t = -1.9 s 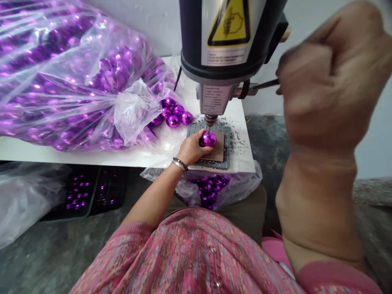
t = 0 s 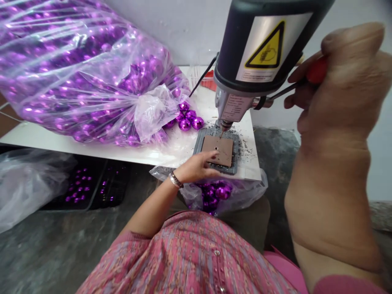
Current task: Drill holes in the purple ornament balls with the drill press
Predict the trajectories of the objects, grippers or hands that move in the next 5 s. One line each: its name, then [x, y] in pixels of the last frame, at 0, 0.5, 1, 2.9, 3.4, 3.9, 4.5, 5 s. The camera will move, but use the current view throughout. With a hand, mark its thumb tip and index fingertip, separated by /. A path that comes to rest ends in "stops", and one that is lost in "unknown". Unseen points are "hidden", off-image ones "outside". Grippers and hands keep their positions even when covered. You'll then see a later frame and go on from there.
drill press lever with red knob: [300, 83] [298, 86] [295, 90] hidden hidden [289, 92] [271, 111] [265, 119]
purple ornament ball: [185, 124] [186, 124] [198, 142] [213, 143] [218, 144] stops
left hand: [216, 171]/[218, 153] [188, 131]/[186, 117] [201, 140]/[203, 136] [214, 150]/[216, 137] [221, 152]/[219, 134] [222, 152]/[219, 139] stops
right hand: [331, 32]/[319, 61] [336, 34]/[303, 73] [338, 40]/[300, 74] unknown

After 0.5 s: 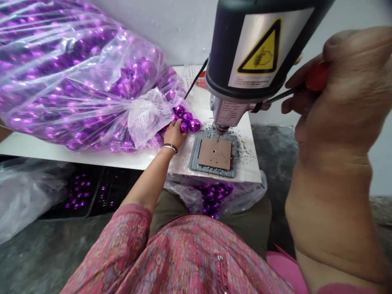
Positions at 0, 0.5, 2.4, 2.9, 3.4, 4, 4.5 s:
drill press lever with red knob: [297, 89] [294, 93] hidden hidden [288, 96] [269, 116] [263, 123]
purple ornament ball: [183, 127] [195, 146] [211, 146] [216, 147] stops
left hand: [185, 134]/[183, 120] [198, 144]/[200, 140] [213, 153]/[214, 139] [220, 155]/[217, 136] [220, 155]/[217, 142] stops

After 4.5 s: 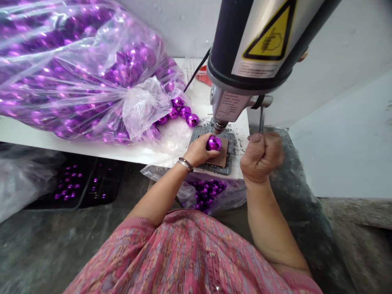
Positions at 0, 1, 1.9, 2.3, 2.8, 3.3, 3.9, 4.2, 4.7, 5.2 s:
drill press lever with red knob: [262, 121] [284, 98] [281, 104] [279, 103] [287, 102] [278, 107] [265, 118] [268, 119] [287, 99] [283, 102]
purple ornament ball: [192, 120] [191, 120] [194, 142] [202, 141] [208, 141] [212, 143] [213, 144] [213, 144] [212, 166] hidden
left hand: [216, 153]/[215, 140] [187, 126]/[192, 116] [199, 144]/[196, 133] [209, 145]/[205, 137] [212, 147]/[209, 133] [216, 153]/[214, 136] [215, 153]/[215, 137] [216, 153]/[215, 138] [213, 179]/[216, 159] [177, 135]/[177, 125]
right hand: [252, 141]/[247, 143] [327, 46]/[289, 97] [318, 59]/[303, 105] [313, 57]/[299, 105] [319, 53]/[295, 105] [306, 91]/[286, 123] [264, 135]/[255, 140] [283, 123]/[262, 137] [320, 41]/[296, 85] [314, 52]/[290, 96]

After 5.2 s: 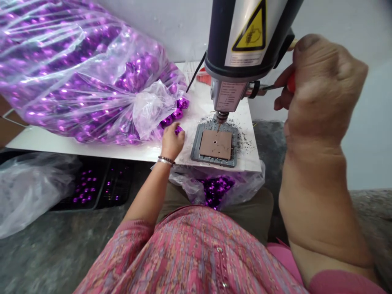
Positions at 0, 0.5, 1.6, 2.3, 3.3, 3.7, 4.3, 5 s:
drill press lever with red knob: [276, 86] [276, 87] [272, 92] [277, 89] [264, 102] [261, 109] [283, 79] [281, 80]
purple ornament ball: [178, 131] [187, 134] hidden [215, 138] [218, 139] [217, 138] [212, 142] hidden
left hand: [183, 132]/[182, 123] [190, 143]/[186, 124] unknown
right hand: [298, 38]/[282, 80] [301, 43]/[282, 83] [297, 56]/[286, 92] [299, 46]/[290, 89] [273, 110]/[263, 120] [246, 132]/[256, 114] [312, 18]/[290, 57] [320, 18]/[286, 74]

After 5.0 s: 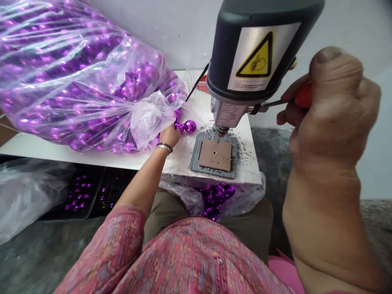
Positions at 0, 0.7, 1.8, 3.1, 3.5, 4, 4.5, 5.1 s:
drill press lever with red knob: [285, 101] [284, 106] [285, 106] [259, 127] [283, 104] [284, 106] stops
purple ornament ball: [178, 127] [198, 147] [216, 147] [216, 148] [213, 156] hidden hidden hidden
purple ornament ball: hidden hidden [179, 142] [179, 142] [179, 142] [180, 139] [195, 145] [209, 147]
left hand: [179, 129]/[179, 123] [199, 144]/[201, 142] [217, 155]/[218, 139] [218, 156]/[218, 142] [220, 166]/[217, 154] [184, 145]/[188, 137] [196, 150]/[196, 138] [213, 152]/[211, 146]
right hand: [328, 46]/[290, 95] [325, 62]/[289, 101] [320, 61]/[293, 96] [260, 146]/[252, 141] [320, 60]/[288, 96] [329, 65]/[289, 92] [326, 71]/[288, 99] [316, 69]/[295, 103]

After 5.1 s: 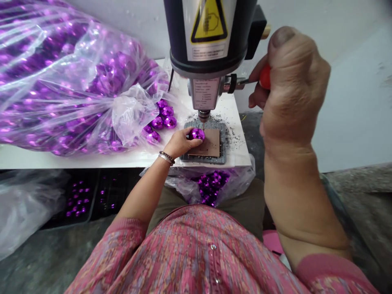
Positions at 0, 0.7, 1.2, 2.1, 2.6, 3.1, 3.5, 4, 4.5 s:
drill press lever with red knob: [252, 81] [245, 88] [243, 96] [252, 78] [255, 71] [255, 74] [256, 74] [254, 77] [248, 84]
purple ornament ball: [197, 136] [204, 136] [204, 136] [204, 136] [217, 179] hidden hidden hidden hidden
purple ornament ball: [170, 123] [170, 123] [170, 123] [170, 123] [170, 123] [172, 122] [193, 134] [198, 133] [204, 137]
left hand: [201, 141]/[199, 135] [208, 144]/[207, 130] [207, 144]/[207, 131] [207, 144]/[205, 130] [209, 169]/[212, 151] [175, 127]/[170, 118] [195, 133]/[197, 129] [203, 139]/[199, 128] [208, 145]/[203, 127]
right hand: [277, 30]/[262, 73] [260, 78]/[260, 99] [246, 109]/[244, 116] [275, 44]/[254, 82] [288, 1]/[266, 45] [289, 12]/[259, 66] [287, 12]/[260, 57] [281, 20]/[262, 63] [269, 54]/[263, 84]

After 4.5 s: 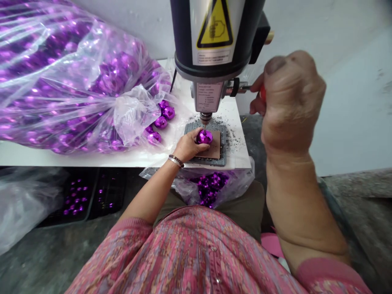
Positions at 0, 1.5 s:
drill press lever with red knob: [251, 88] [258, 76]
left hand: [208, 146]/[204, 128] [209, 150]/[204, 137]
right hand: [273, 60]/[266, 88] [291, 22]/[264, 62]

